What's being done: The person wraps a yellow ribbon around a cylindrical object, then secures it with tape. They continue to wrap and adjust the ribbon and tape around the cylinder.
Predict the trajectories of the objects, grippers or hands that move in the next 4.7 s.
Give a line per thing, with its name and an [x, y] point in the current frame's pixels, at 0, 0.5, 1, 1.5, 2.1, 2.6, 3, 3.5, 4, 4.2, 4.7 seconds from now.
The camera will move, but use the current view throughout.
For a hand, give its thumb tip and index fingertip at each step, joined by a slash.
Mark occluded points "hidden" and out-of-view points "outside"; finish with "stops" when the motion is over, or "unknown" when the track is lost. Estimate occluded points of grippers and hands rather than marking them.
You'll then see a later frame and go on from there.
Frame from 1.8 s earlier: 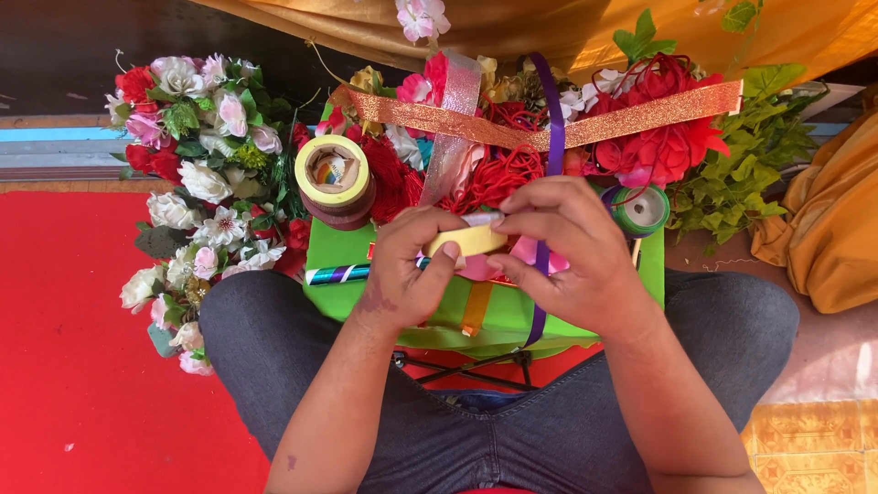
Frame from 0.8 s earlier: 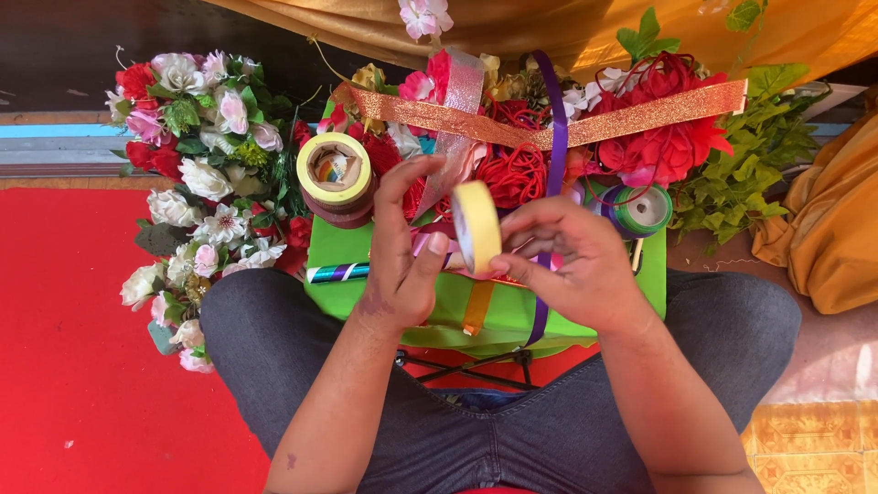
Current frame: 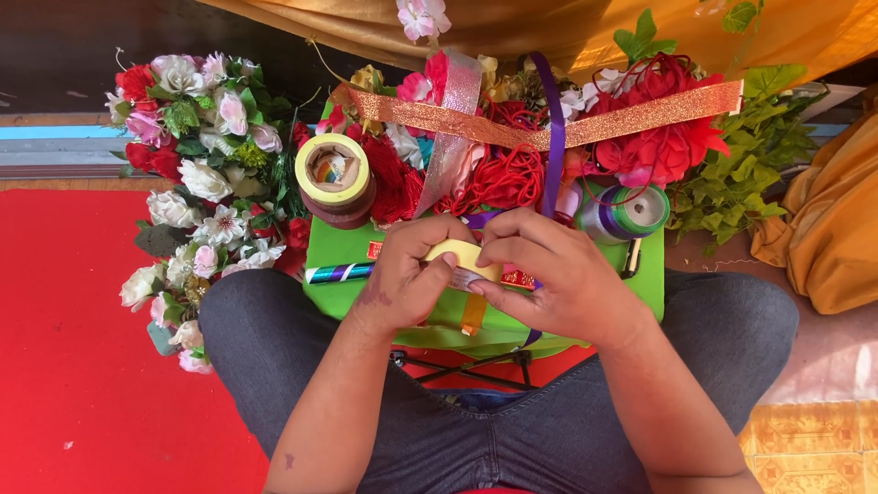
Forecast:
thin yellow tape roll: [462, 263] [455, 271] [459, 279] [458, 273] [479, 203] [469, 201] [469, 207] stops
left hand: [458, 255]/[473, 258] [451, 253]/[466, 258] [456, 259]/[468, 261] [451, 251]/[471, 222] [488, 245]/[486, 216] [496, 242]/[497, 226] [490, 244]/[495, 231] [486, 239]/[494, 226] [476, 233]/[487, 224] [478, 236]/[488, 223] [485, 239]/[491, 229]
right hand: [476, 274]/[478, 261] [476, 266]/[477, 263] [483, 266]/[484, 269] [481, 285]/[484, 250] [502, 237]/[517, 213] [505, 219]/[509, 221] [504, 228]/[502, 229] [500, 224]/[503, 229] [507, 217]/[505, 214] [497, 223]/[500, 214] [498, 227]/[499, 232]

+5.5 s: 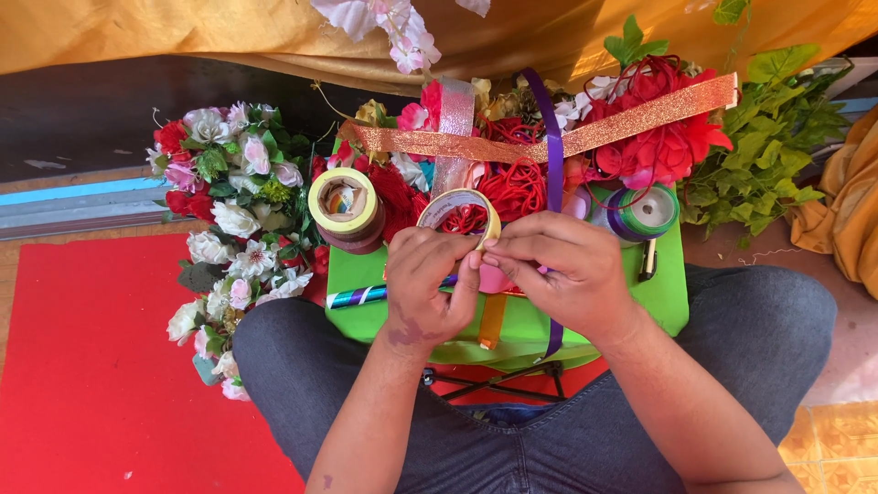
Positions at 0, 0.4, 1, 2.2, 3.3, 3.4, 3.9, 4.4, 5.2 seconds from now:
thin yellow tape roll: [458, 226] [448, 233] [445, 244] [443, 283] [498, 265] [496, 266] [489, 271] stops
purple and teal striped tube: [381, 292] [381, 292] [381, 292] [381, 292] [381, 292] [381, 292] [407, 289] [406, 271] [417, 262]
left hand: [475, 253]/[486, 242] [481, 260]/[487, 250] [476, 254]/[490, 256] [467, 282]/[474, 277] [461, 262]/[463, 221] [451, 257]/[456, 221] [426, 240]/[431, 211] [482, 275]/[479, 236] [470, 253]/[476, 226]
right hand: [488, 246]/[489, 255] [491, 250]/[489, 255] [492, 253]/[493, 258] [503, 292]/[495, 248] [508, 306]/[486, 259] [502, 311]/[487, 255] [448, 279]/[457, 271] [499, 282]/[485, 241] [532, 234]/[529, 225]

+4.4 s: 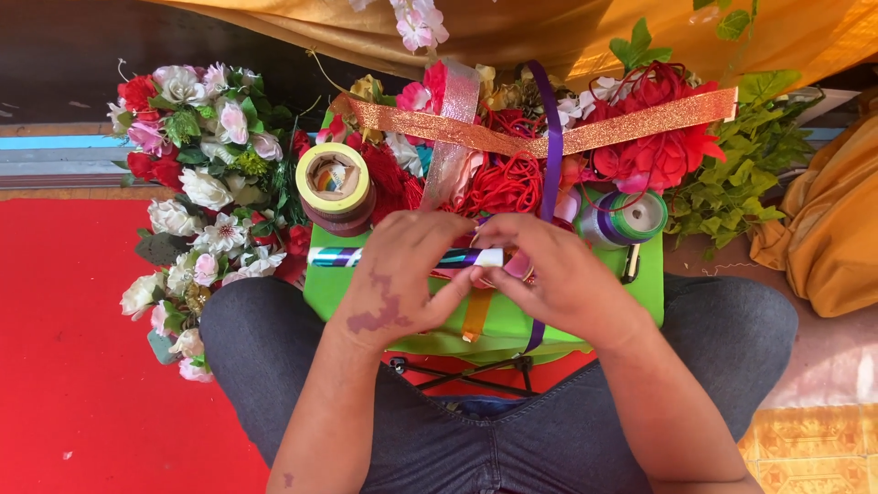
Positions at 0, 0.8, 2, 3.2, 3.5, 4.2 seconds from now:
purple and teal striped tube: [406, 257] [421, 248] [438, 258] [434, 267] stops
left hand: [478, 267]/[478, 226] [468, 243]/[477, 216] [474, 259]/[476, 249] [485, 247]/[484, 220] stops
right hand: [493, 275]/[484, 233] [532, 228]/[530, 220] [488, 248]/[490, 247] [502, 238]/[507, 238] [499, 234]/[505, 238] [500, 230]/[503, 234]

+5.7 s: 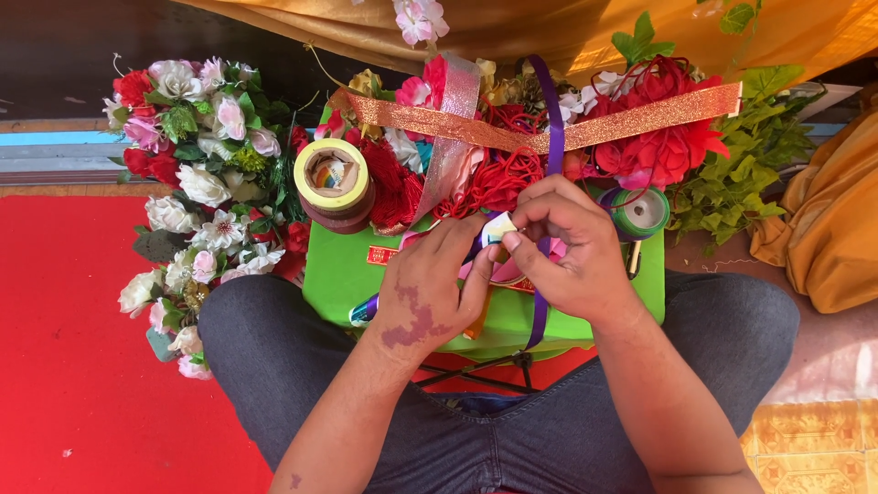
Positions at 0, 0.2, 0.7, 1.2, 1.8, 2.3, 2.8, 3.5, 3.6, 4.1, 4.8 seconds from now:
purple and teal striped tube: [434, 268] [433, 268] [435, 269] [429, 267] [424, 261] [423, 261] [439, 245] [443, 251] [438, 249] stops
left hand: [492, 251]/[490, 222] [491, 249]/[490, 220] [486, 248]/[486, 221] [490, 249]/[487, 226] [491, 248]/[488, 222] [490, 249]/[490, 223] [458, 249]/[458, 218] [426, 215]/[437, 194] [414, 209]/[430, 186] [446, 237]/[412, 196] [378, 215]/[411, 176]
right hand: [505, 234]/[512, 228] [507, 228]/[511, 229] [508, 229]/[506, 227] [499, 234]/[501, 235] [509, 231]/[506, 231] [506, 237]/[507, 236] [525, 220]/[522, 201] [468, 285]/[469, 227] [462, 301]/[471, 219] [467, 291]/[456, 216] [465, 306]/[463, 209]

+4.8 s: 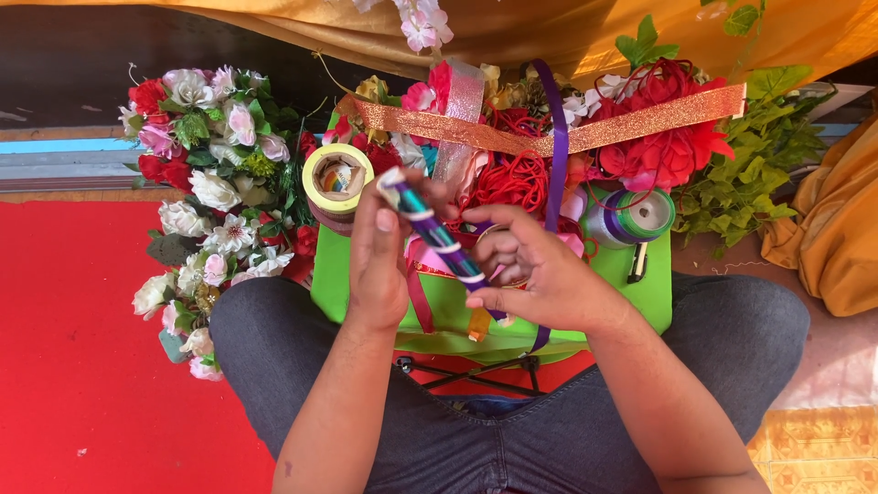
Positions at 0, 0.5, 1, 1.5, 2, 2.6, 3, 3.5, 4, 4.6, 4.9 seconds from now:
purple and teal striped tube: [442, 244] [571, 153] [589, 147] [580, 152] [524, 165] [395, 188] [360, 171] [335, 173] [273, 172] [281, 173] [281, 173]
left hand: [385, 216]/[417, 178] [505, 267]/[515, 255] [498, 262]/[518, 271] [508, 275]/[502, 275] [528, 306]/[517, 254] [419, 225]/[410, 203] [362, 198]/[390, 173] [338, 203]/[376, 172] [273, 202]/[321, 167] [282, 198]/[327, 169] [280, 196]/[328, 175]
right hand: [471, 306]/[468, 210] [519, 231]/[576, 163] [554, 216]/[587, 141] [540, 226]/[593, 141] [525, 243]/[562, 147] [565, 201]/[581, 164] [624, 178]/[624, 175] [542, 234]/[537, 220] [533, 238]/[528, 219] [437, 263]/[431, 239] [432, 148]/[420, 153]

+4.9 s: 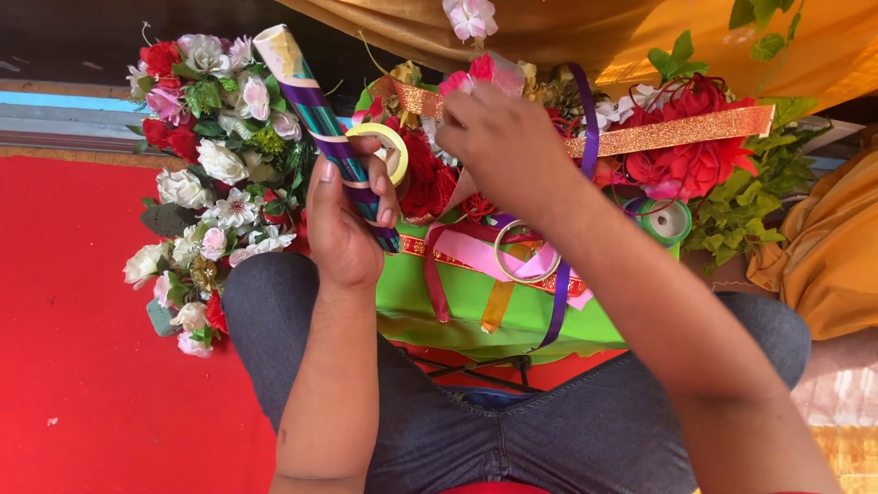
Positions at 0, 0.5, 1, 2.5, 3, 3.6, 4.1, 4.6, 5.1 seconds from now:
purple and teal striped tube: [332, 143] [343, 145] [348, 145] [402, 157] [402, 157] [466, 173] [336, 162] [298, 155] [343, 153]
purple satin ribbon strip: [589, 165] [589, 165] [589, 165] [589, 165] [602, 196] [593, 195] [498, 221] [559, 256] [664, 177]
left hand: [329, 166]/[375, 150] [341, 166]/[386, 152] [345, 164]/[389, 152] [397, 174]/[431, 160] [398, 173]/[432, 159] [494, 225]/[495, 196] [402, 186]/[399, 184] [353, 169]/[353, 166] [404, 170]/[396, 158]
right hand: [469, 137]/[458, 141] [438, 159]/[445, 162] [448, 184]/[465, 163] [585, 212]/[583, 189] [589, 199]/[585, 177] [555, 215]/[561, 200] [508, 268]/[501, 248] [729, 393]/[696, 413] outside/[858, 188]

